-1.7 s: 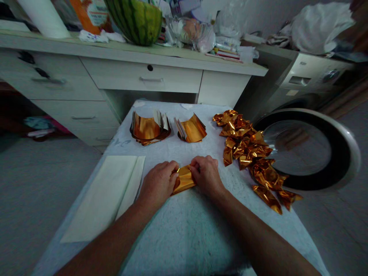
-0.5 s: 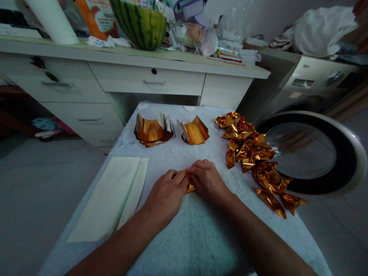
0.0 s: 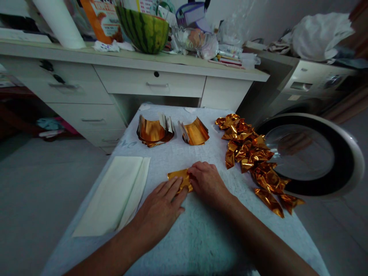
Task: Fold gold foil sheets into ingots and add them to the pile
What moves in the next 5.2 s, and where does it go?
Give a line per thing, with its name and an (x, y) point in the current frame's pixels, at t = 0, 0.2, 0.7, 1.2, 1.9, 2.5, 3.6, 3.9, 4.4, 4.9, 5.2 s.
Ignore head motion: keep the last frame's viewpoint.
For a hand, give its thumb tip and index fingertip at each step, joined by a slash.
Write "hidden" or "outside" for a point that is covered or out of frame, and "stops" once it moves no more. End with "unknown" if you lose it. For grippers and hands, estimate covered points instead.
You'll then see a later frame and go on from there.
left hand: (180, 206)/(186, 190) (178, 209)/(182, 193) (172, 209)/(178, 198) (172, 209)/(177, 199) (171, 208)/(176, 200) (181, 199)/(179, 201) (189, 190)/(190, 189) (187, 189)/(186, 193) (182, 186)/(183, 190) (179, 184)/(178, 190) (178, 183)/(178, 189)
right hand: (191, 177)/(186, 174) (191, 182)/(187, 174) (178, 188)/(187, 174) (196, 186)/(190, 172) (205, 183)/(195, 172) (206, 184)/(195, 172) (199, 186)/(192, 183) (198, 184)/(194, 184) (198, 184)/(196, 183) (195, 179)/(197, 181) (197, 178)/(197, 181)

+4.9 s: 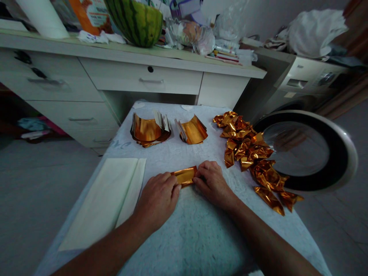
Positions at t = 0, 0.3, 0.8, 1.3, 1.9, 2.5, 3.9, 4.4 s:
left hand: (177, 185)/(176, 192) (177, 185)/(176, 191) (175, 184)/(173, 190) (175, 184)/(173, 190) (173, 185)/(173, 190) (173, 185)/(173, 190) (169, 186)/(166, 193) (170, 187)/(172, 190)
right hand: (195, 179)/(196, 182) (196, 178)/(197, 182) (196, 180)/(198, 181) (195, 179)/(199, 181) (196, 179)/(199, 181) (196, 179)/(200, 180) (190, 181)/(190, 184) (182, 184)/(188, 182)

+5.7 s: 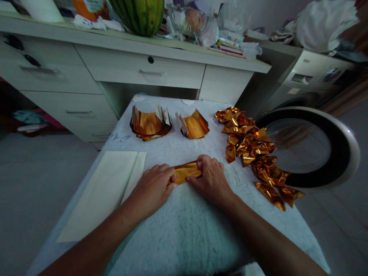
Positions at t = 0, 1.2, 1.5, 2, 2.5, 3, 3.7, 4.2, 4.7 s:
gold foil sheet with white backing: (184, 172) (185, 173) (185, 172) (183, 172) (184, 168) (186, 167) (195, 156) (191, 162) (186, 156)
left hand: (172, 183)/(173, 185) (171, 184)/(173, 186) (172, 184)/(174, 187) (174, 180)/(173, 174) (174, 173)/(173, 175) (173, 163)/(171, 155) (190, 187)/(194, 171) (192, 188)/(194, 164) (185, 166)/(186, 158)
right hand: (189, 176)/(196, 164) (205, 171)/(203, 163) (196, 174)/(196, 157) (193, 178)/(193, 161) (198, 172)/(199, 172) (199, 168)/(201, 171) (207, 159)/(209, 161) (198, 171)/(194, 164) (195, 181)/(185, 164)

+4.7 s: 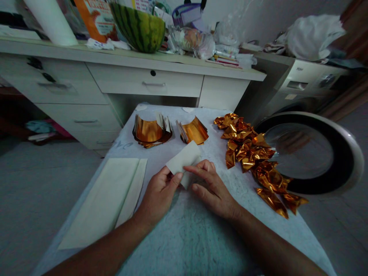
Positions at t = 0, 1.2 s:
gold foil sheet with white backing: (185, 162) (186, 182)
left hand: (184, 172)/(185, 164) (172, 181)/(177, 181)
right hand: (193, 186)/(184, 170) (202, 175)/(200, 171)

